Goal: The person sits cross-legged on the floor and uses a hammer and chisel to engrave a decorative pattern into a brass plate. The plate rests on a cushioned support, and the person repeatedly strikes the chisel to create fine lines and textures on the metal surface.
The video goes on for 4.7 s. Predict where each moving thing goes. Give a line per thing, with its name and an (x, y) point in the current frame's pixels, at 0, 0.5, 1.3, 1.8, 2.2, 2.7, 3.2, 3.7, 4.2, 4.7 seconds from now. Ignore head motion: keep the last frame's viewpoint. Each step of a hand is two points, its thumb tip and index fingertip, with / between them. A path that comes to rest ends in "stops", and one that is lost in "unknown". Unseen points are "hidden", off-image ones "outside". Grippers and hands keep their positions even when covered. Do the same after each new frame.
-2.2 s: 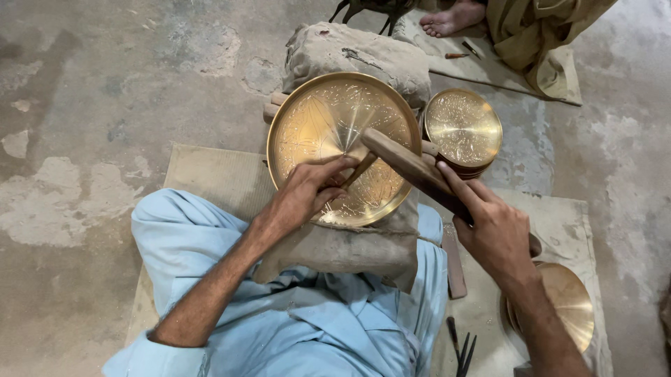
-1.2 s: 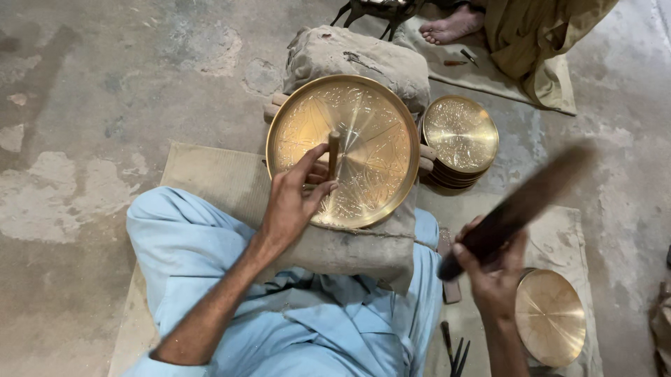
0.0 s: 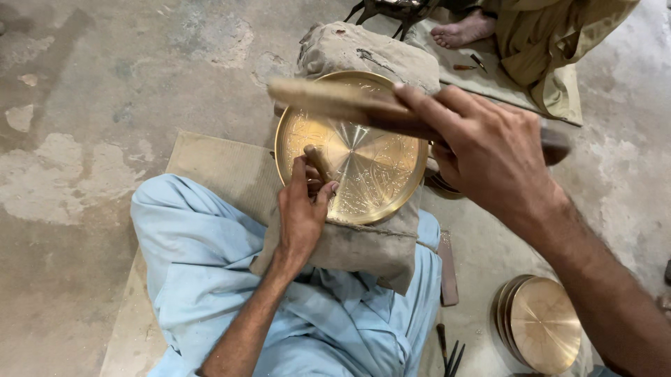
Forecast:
long wooden mallet stick: (419, 118) (406, 124) (399, 119) (442, 122) (473, 170) (464, 168) (464, 165) (452, 140) (454, 136) (451, 133)
small engraving chisel: (321, 170) (313, 174) (322, 174) (350, 168) (357, 168) (356, 167) (344, 161) (345, 163) (343, 162) (338, 165)
left hand: (335, 182)/(318, 165) (333, 183)/(302, 157) (341, 185)/(320, 168) (351, 185)/(349, 151) (349, 188)/(356, 150) (348, 188)/(356, 150) (344, 183)/(343, 153) (345, 184)/(346, 150) (344, 183)/(341, 152) (343, 183)/(336, 152)
right hand: (434, 140)/(413, 95) (407, 128)/(372, 100) (420, 142)/(393, 93) (466, 166)/(467, 107) (477, 186)/(456, 150) (472, 187)/(459, 143) (469, 188)/(462, 138) (468, 176)/(462, 124) (472, 160)/(458, 115) (465, 150)/(439, 106)

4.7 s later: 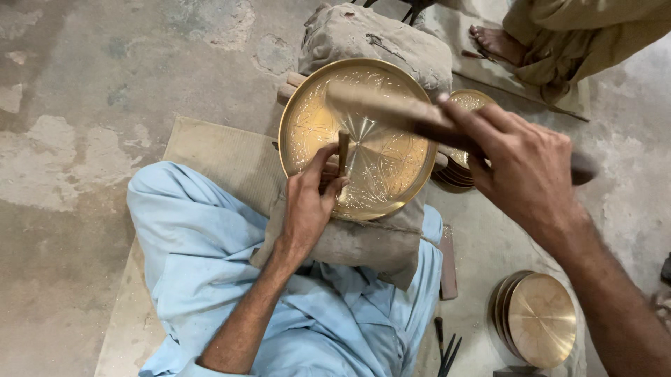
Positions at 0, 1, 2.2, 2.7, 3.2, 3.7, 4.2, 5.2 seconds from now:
long wooden mallet stick: (461, 130) (448, 132) (473, 170) (452, 126) (434, 118) (429, 113) (439, 117) (463, 171)
small engraving chisel: (343, 159) (319, 170) (359, 163) (347, 158) (335, 160) (335, 162) (341, 161) (357, 160)
left hand: (347, 178)/(341, 146) (342, 183)/(314, 159) (351, 184)/(360, 144) (347, 180)/(347, 146) (345, 180)/(329, 149) (346, 183)/(330, 150) (347, 185)/(336, 150) (357, 186)/(358, 146)
right hand: (474, 149)/(451, 101) (441, 148)/(398, 110) (480, 189)/(459, 144) (471, 169)/(472, 112) (447, 153)/(433, 91) (449, 145)/(430, 86) (464, 157)/(451, 97) (474, 191)/(458, 143)

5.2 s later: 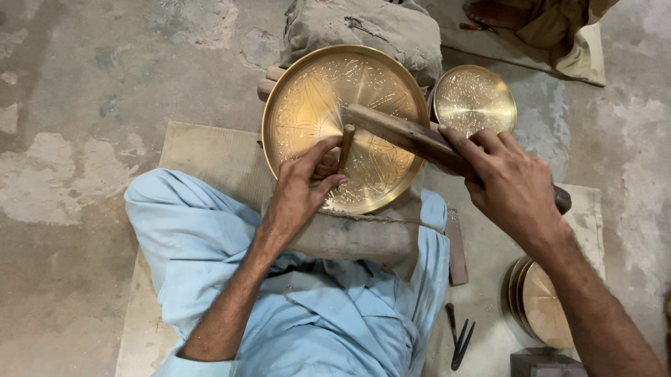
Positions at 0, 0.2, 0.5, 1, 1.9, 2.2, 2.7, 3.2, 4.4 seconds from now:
long wooden mallet stick: (456, 157) (453, 115) (449, 164) (444, 182) (461, 177) (497, 167) (451, 159) (460, 110) (431, 146)
small engraving chisel: (344, 154) (344, 155) (353, 158) (367, 167) (368, 167) (311, 120) (354, 131) (359, 136) (372, 143)
left hand: (346, 180)/(344, 140) (346, 177)/(345, 141) (346, 182)/(353, 142) (351, 186)/(370, 152) (349, 189)/(367, 152) (320, 142)/(306, 100) (351, 156)/(354, 117) (349, 156)/(358, 118) (350, 160)/(374, 129)
right hand: (469, 177)/(448, 128) (459, 169)/(470, 104) (464, 185)/(445, 139) (465, 216)/(457, 164) (454, 209)/(467, 165) (454, 222)/(483, 173) (427, 220)/(434, 203) (443, 177)/(465, 154) (450, 195)/(464, 169)

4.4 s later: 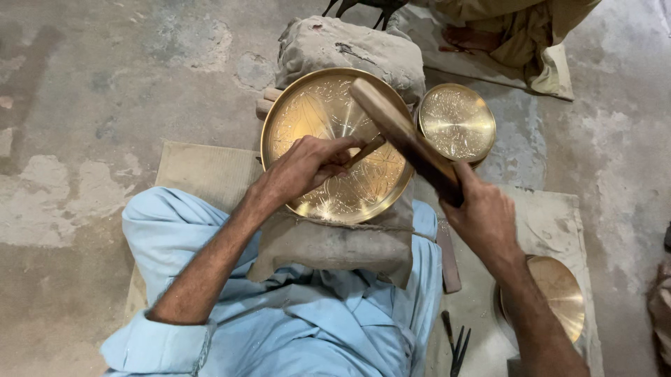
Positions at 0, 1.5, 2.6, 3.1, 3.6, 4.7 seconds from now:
long wooden mallet stick: (419, 153) (441, 136) (432, 187) (448, 127) (448, 131) (437, 179)
small engraving chisel: (363, 153) (358, 150) (359, 152) (349, 147) (358, 150) (362, 158)
left hand: (343, 169)/(364, 139) (345, 170)/(360, 136) (345, 172)/(359, 142) (342, 168)/(348, 133) (345, 171)/(358, 137) (343, 174)/(363, 140)
right hand: (441, 199)/(452, 174) (452, 189)/(460, 134) (443, 227)/(451, 194) (459, 182)/(471, 128) (452, 172)/(470, 121) (455, 206)/(452, 165)

